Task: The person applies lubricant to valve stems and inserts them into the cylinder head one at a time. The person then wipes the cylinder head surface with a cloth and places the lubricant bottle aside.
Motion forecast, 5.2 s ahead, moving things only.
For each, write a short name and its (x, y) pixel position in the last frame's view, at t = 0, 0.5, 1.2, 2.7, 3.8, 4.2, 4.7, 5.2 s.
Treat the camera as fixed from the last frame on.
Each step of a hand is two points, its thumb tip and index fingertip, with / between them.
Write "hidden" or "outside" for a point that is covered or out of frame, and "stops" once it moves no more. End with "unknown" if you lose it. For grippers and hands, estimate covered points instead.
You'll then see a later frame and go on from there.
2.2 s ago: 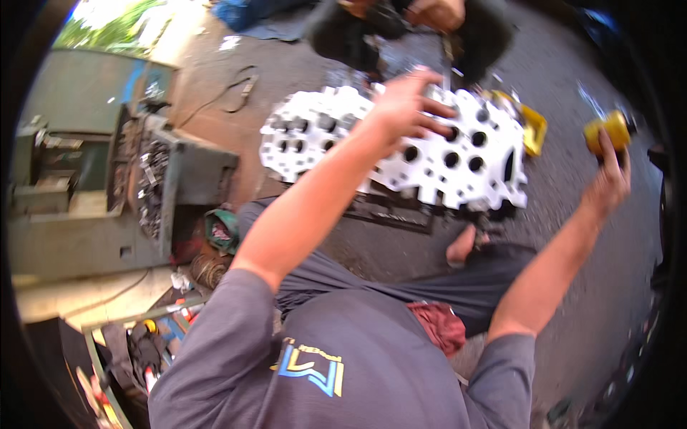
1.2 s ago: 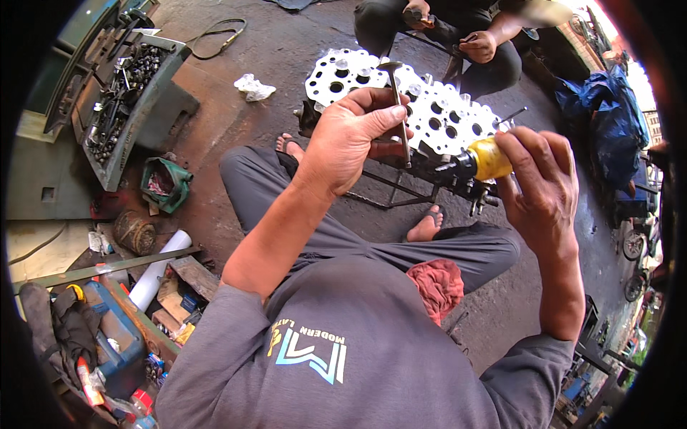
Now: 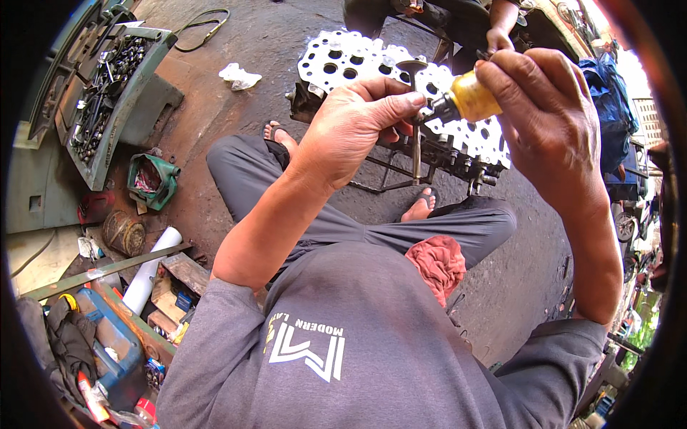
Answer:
yellow lubricant bottle: (472, 97) (481, 155) (565, 155) (563, 150) (507, 148) (498, 142) (504, 146) (512, 134)
steel engine valve: (415, 119) (424, 130) (471, 91) (474, 106) stops
steel engine valve: hidden hidden (497, 98) (497, 98) (436, 115) (439, 121) (446, 133) (456, 145)
left hand: (416, 96)/(421, 101) (423, 115)/(422, 119) (473, 98)/(471, 90) (487, 87)/(485, 83) (437, 92)/(441, 96) (443, 94)/(446, 101) (452, 107)/(454, 113) (459, 120)/(460, 127)
right hand: (511, 107)/(485, 69) (515, 159)/(507, 129) (560, 148)/(566, 154) (556, 145)/(565, 151) (534, 163)/(530, 130) (529, 151)/(515, 119) (536, 149)/(522, 118) (535, 149)/(529, 118)

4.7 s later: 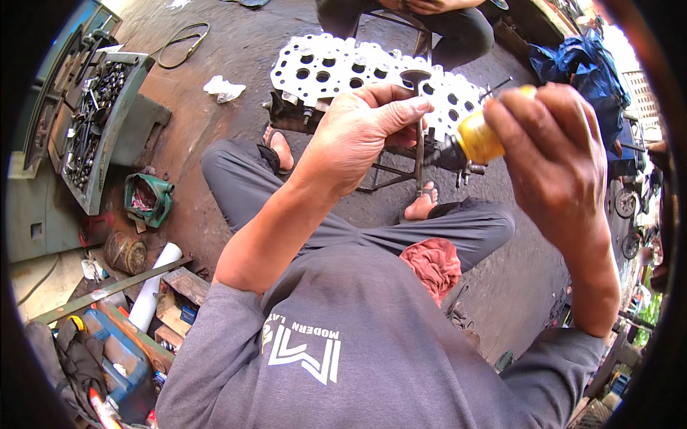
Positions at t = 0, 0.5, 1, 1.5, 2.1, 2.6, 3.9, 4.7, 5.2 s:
yellow lubricant bottle: (481, 136) (491, 123) (570, 131) (554, 144) (551, 136) (549, 132) (544, 132) (557, 156) (488, 133)
steel engine valve: (419, 129) (433, 140) (441, 141) (475, 89) (472, 105) (468, 97) (475, 101) stops
steel engine valve: hidden hidden hidden hidden hidden hidden (419, 54) (312, 74) (385, 121)
left hand: (422, 101)/(426, 106) (432, 114)/(436, 120) (435, 150)/(436, 140) (476, 98)/(472, 89) (466, 110)/(468, 105) (466, 110)/(459, 93) (361, 81)/(365, 71) (312, 78)/(306, 63) (375, 135)/(378, 118)
right hand: (519, 136)/(498, 104) (520, 136)/(507, 103) (560, 124)/(571, 130) (548, 137)/(555, 143) (545, 131)/(552, 137) (543, 128)/(551, 133) (541, 128)/(548, 133) (547, 158)/(556, 150) (492, 147)/(500, 111)

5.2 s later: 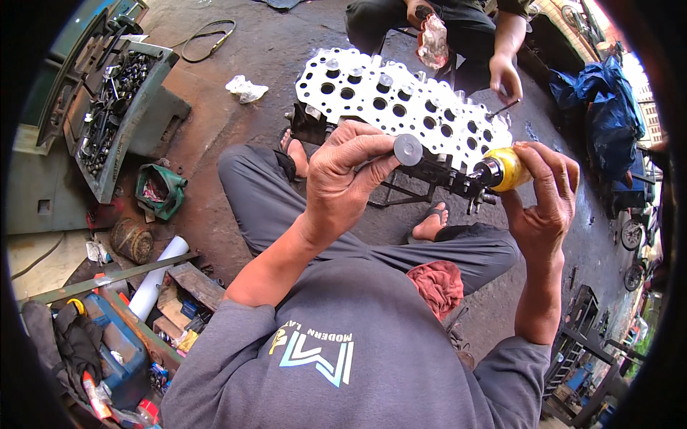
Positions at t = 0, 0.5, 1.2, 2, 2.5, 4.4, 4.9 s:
yellow lubricant bottle: (503, 169) (479, 163) (454, 163) (459, 176) (532, 202) (530, 224) (485, 182)
steel engine valve: (407, 151) (389, 178) (395, 176) (407, 183) (428, 97) hidden (433, 118)
steel engine valve: (501, 109) (501, 109) (501, 109) (501, 109) (501, 109) (488, 106) (393, 130)
left hand: (395, 163)/(400, 147) (387, 154)/(396, 154) (393, 142)/(407, 153) (403, 154)/(411, 162) (429, 113)/(426, 103) (496, 110)/(492, 109) (396, 129)/(398, 113)
right hand: (505, 182)/(518, 150) (502, 177)/(495, 139) (491, 169)/(464, 141) (493, 180)/(471, 155) (514, 209)/(537, 195) (511, 230)/(536, 218) (495, 195)/(503, 164)

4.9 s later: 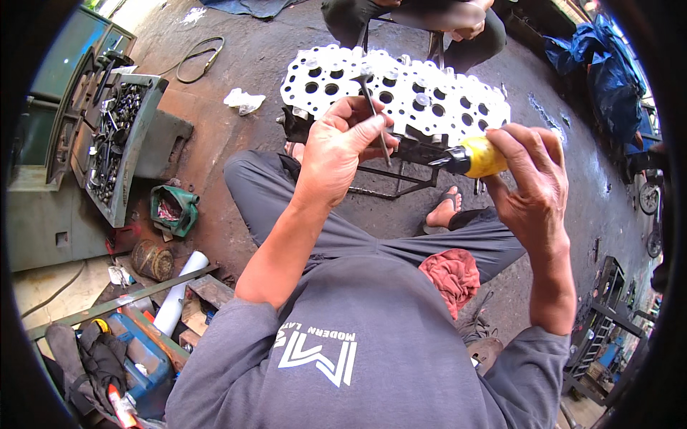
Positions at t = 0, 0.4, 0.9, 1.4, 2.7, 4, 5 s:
yellow lubricant bottle: (480, 157) (449, 136) (434, 112) (443, 124) (566, 136) (565, 140) (431, 125)
steel engine valve: (376, 118) (365, 119) (376, 143) (392, 149) (485, 114) (488, 122) (488, 122)
steel engine valve: hidden hidden hidden hidden (370, 45) (370, 45) (303, 94)
left hand: (377, 116)/(379, 100) (360, 88)/(378, 86) (373, 107)/(389, 109) (391, 113)/(402, 121) (480, 125)/(478, 118) (319, 40)/(334, 43) (306, 92)/(306, 79)
right hand: (494, 170)/(495, 134) (490, 139)/(460, 103) (471, 107)/(439, 77) (484, 121)/(453, 94) (559, 131)/(567, 135) (560, 136)/(569, 139) (462, 135)/(438, 102)

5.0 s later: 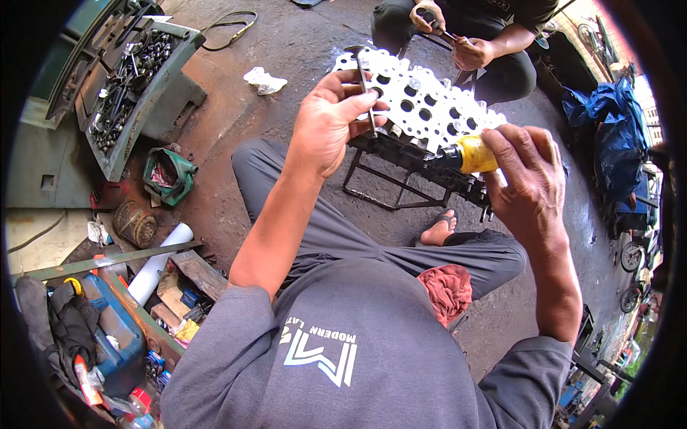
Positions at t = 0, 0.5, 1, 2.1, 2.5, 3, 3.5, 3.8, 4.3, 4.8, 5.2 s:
yellow lubricant bottle: (474, 153) (469, 138) (463, 147) (485, 209) (479, 215) (477, 211) (481, 209) (482, 210) (487, 176) (467, 152) (469, 132)
steel engine valve: (365, 91) (400, 118) (407, 126) (406, 99) (409, 89) (410, 94) (410, 102) stops
steel engine valve: hidden hidden hidden (375, 39) (375, 39) (375, 39) (375, 39) (367, 40) (360, 77) (404, 125) (415, 139)
left hand: (369, 90)/(368, 77) (398, 89)/(406, 94) (407, 96)/(415, 103) (407, 121)/(404, 113) (409, 102)/(402, 98) (411, 108)/(399, 97) (384, 76)/(380, 68) (351, 26)/(371, 39) (364, 80)/(356, 55) (401, 96)/(413, 96) (415, 109)/(424, 110)
right hand: (496, 168)/(489, 136) (502, 149)/(482, 113) (498, 149)/(477, 120) (484, 220)/(497, 193) (467, 226)/(487, 207) (466, 223)/(485, 202) (467, 221)/(488, 200) (467, 221)/(488, 202) (488, 190)/(500, 162) (500, 158)/(482, 129) (504, 138)/(483, 107)

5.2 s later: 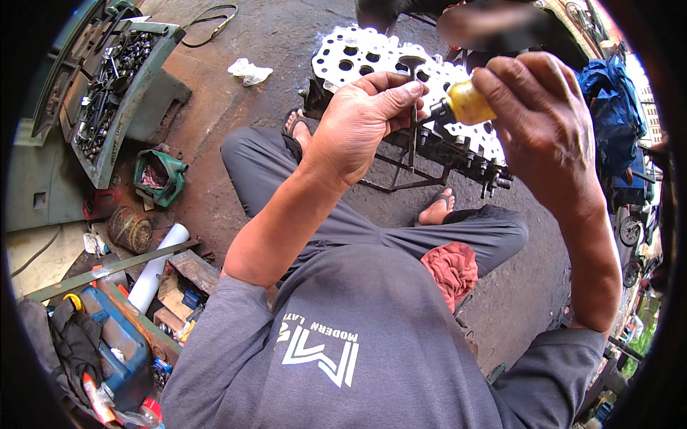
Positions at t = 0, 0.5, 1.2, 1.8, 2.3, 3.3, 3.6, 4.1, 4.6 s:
yellow lubricant bottle: (469, 103) (479, 100) (487, 180) (470, 199) (468, 193) (482, 212) (495, 202) (490, 133) (485, 120)
steel engine valve: (412, 114) (422, 122) (389, 136) (339, 47) (343, 52) (347, 59) stops
steel engine valve: hidden hidden hidden (483, 74) (483, 74) (480, 75) (452, 29) (420, 101) (432, 118)
left hand: (411, 82)/(419, 83) (423, 90)/(430, 95) (393, 147)/(388, 140) (344, 53)/(337, 49) (347, 71)/(330, 56) (476, 54)/(480, 75) (434, 23)/(428, 8) (408, 78)/(418, 76) (426, 91)/(433, 93)
right hand: (506, 109)/(483, 76) (512, 109)/(491, 76) (492, 195)/(496, 165) (467, 215)/(480, 186) (466, 209)/(477, 182) (472, 225)/(494, 202) (484, 215)/(507, 190) (516, 147)/(510, 113) (512, 130)/(501, 99)

